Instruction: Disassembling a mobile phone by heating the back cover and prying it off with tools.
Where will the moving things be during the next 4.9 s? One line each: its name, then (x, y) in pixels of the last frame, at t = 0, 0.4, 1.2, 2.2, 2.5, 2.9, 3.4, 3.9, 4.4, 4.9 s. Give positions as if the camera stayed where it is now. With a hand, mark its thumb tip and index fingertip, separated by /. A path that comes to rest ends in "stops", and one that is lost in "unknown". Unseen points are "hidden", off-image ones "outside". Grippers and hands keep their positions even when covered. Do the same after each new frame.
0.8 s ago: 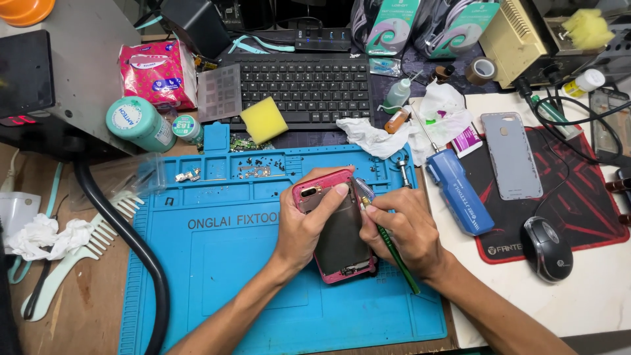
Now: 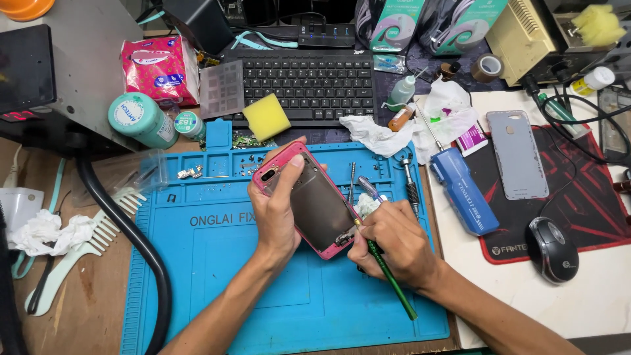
pink phone without back cover: (310, 202) (319, 210) (324, 212) (286, 185) (286, 184) (286, 185) (288, 186) stops
green-handled precision knife: (387, 273) (383, 259) (390, 266) (399, 263) (394, 262) (394, 264) (393, 267) (394, 262) stops
left hand: (304, 160)/(305, 141) (321, 172)/(322, 150) (327, 175)/(330, 153) (269, 149)/(269, 132) (268, 148)/(268, 130) (272, 143)/(269, 128) (276, 146)/(277, 132) (284, 147)/(283, 130) stops
right hand: (356, 229)/(364, 238) (353, 221)/(357, 222) (358, 222)/(366, 229) (363, 222)/(364, 218) (357, 226)/(359, 226) (358, 228)/(360, 233) stops

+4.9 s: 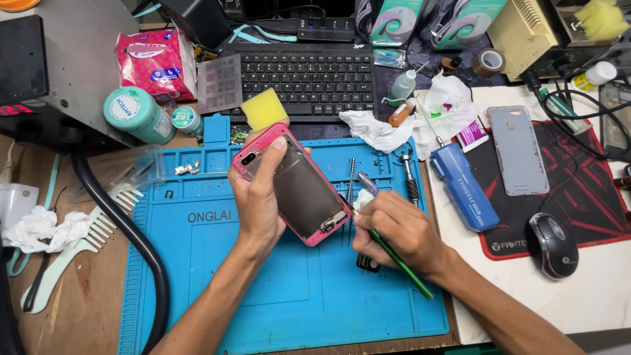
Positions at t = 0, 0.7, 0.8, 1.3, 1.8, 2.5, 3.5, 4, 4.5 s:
pink phone without back cover: (293, 185) (293, 185) (291, 184) (295, 188) (285, 184) (288, 185) (296, 190) (317, 206) (311, 205)
green-handled precision knife: (395, 258) (393, 259) (396, 258) (393, 257) (405, 260) (396, 258) (391, 256) (413, 205) (398, 207)
left hand: (289, 145)/(287, 129) (284, 145)/(284, 130) (282, 144)/(281, 128) (291, 147)/(289, 132) (270, 143)/(269, 128) (273, 146)/(272, 131) (287, 152)/(285, 131) (329, 163)/(323, 152) (313, 154)/(293, 159)
right hand: (357, 221)/(362, 227) (355, 224)/(362, 228) (355, 225)/(365, 229) (356, 223)/(362, 227) (364, 228)/(368, 230) (356, 222)/(362, 223) (352, 219)/(356, 221) (384, 172)/(384, 169) (394, 183)/(377, 178)

